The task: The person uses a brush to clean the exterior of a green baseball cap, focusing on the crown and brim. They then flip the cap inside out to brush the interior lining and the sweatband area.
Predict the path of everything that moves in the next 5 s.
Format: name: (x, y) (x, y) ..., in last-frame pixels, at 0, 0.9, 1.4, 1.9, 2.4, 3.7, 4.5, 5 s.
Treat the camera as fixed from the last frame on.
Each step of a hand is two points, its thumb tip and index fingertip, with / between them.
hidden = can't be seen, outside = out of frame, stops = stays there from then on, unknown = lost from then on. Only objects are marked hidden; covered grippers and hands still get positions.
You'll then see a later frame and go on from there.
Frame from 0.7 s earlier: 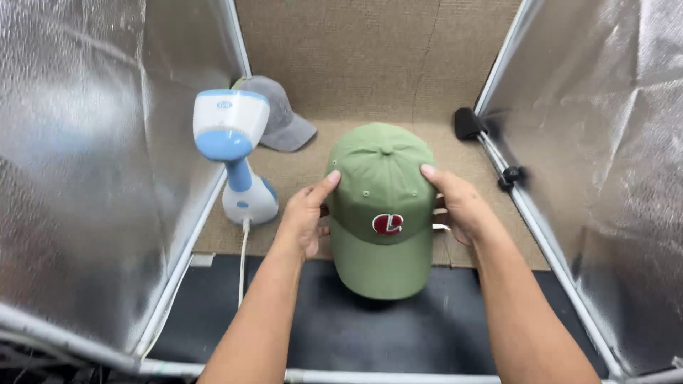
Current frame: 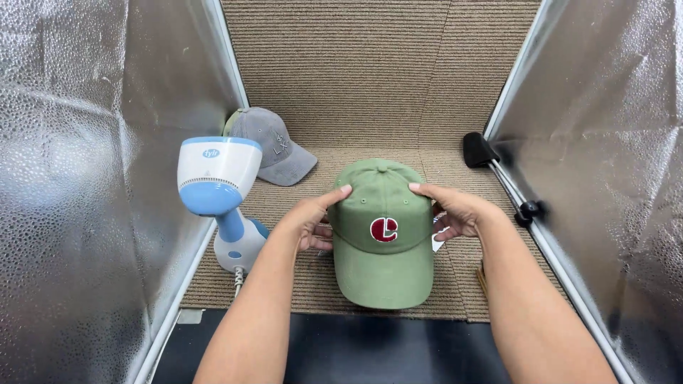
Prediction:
green baseball cap: (383, 229) (379, 223) (378, 255) (368, 324) (385, 364) outside (420, 359) (414, 364)
wooden bristle brush: (481, 279) (481, 279) (481, 279) (481, 279) (481, 279) hidden (559, 285) (430, 318)
white cardboard cap insert: hidden hidden hidden (359, 317) (386, 352) (437, 258) (431, 278) (431, 278)
left hand: (348, 185)/(331, 204) (353, 255)/(324, 212) (324, 334)/(329, 305) (320, 337)/(316, 326) (323, 368)/(324, 343) outside/(301, 380) outside/(352, 357) outside/(351, 363)
right hand: (411, 181)/(416, 198) (405, 174)/(417, 162) (418, 176)/(403, 171) (397, 359)/(383, 328) (373, 312)/(375, 284) (437, 193)/(436, 191) (599, 256)/(558, 260) (429, 330)/(429, 280)

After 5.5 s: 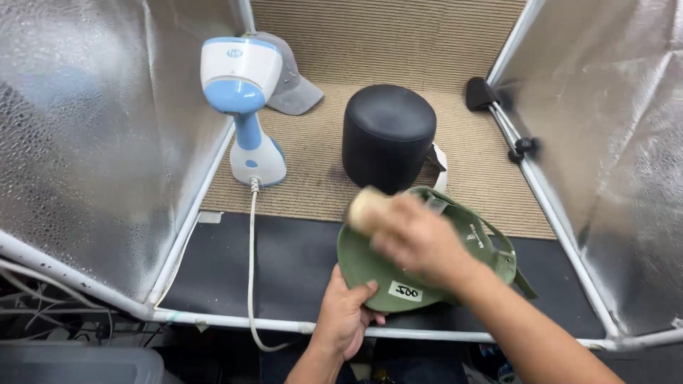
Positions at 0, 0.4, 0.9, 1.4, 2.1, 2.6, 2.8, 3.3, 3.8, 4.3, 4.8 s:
green baseball cap: (418, 252) (418, 243) (409, 262) (420, 239) (414, 246) (418, 238) (409, 256) (421, 240) (410, 252) (420, 241) (411, 243)
wooden bristle brush: (382, 217) (359, 263) (409, 185) (360, 251) (383, 196) (362, 225) (403, 185) (357, 255) (417, 181) (362, 233) (378, 295)
left hand: (377, 282)/(368, 263) (373, 283)/(362, 258) (371, 288)/(359, 265) (375, 276)/(371, 250) (369, 275)/(360, 251) (368, 270)/(361, 246) (368, 272)/(357, 246) (369, 273)/(359, 250) (367, 274)/(355, 246) (372, 275)/(364, 247) (337, 234)/(349, 229)
right hand: (382, 231)/(375, 204) (365, 264)/(352, 243) (389, 206)/(386, 185) (372, 257)/(355, 240) (377, 224)/(375, 207) (371, 235)/(366, 214) (386, 205)/(387, 184) (363, 251)/(355, 234) (397, 204)/(399, 182) (369, 255)/(362, 234) (383, 302)/(368, 279)

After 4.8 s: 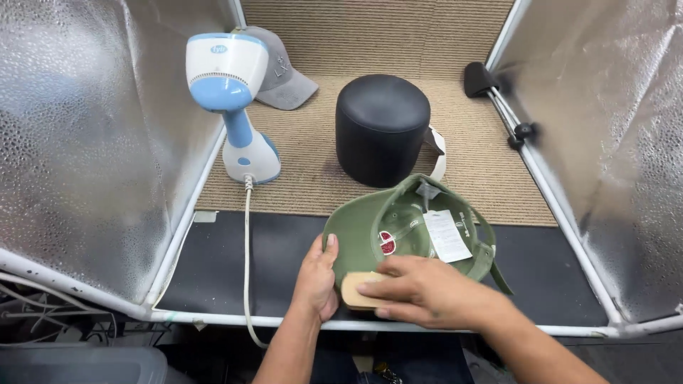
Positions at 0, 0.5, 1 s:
green baseball cap: (408, 237) (381, 228) (389, 235)
wooden bristle brush: (374, 291) (421, 249) (429, 241)
left hand: (332, 231)/(344, 225) (329, 246)/(321, 233) (334, 244)/(344, 236)
right hand: (378, 298)/(363, 275) (423, 275)/(412, 248) (416, 278)/(418, 250)

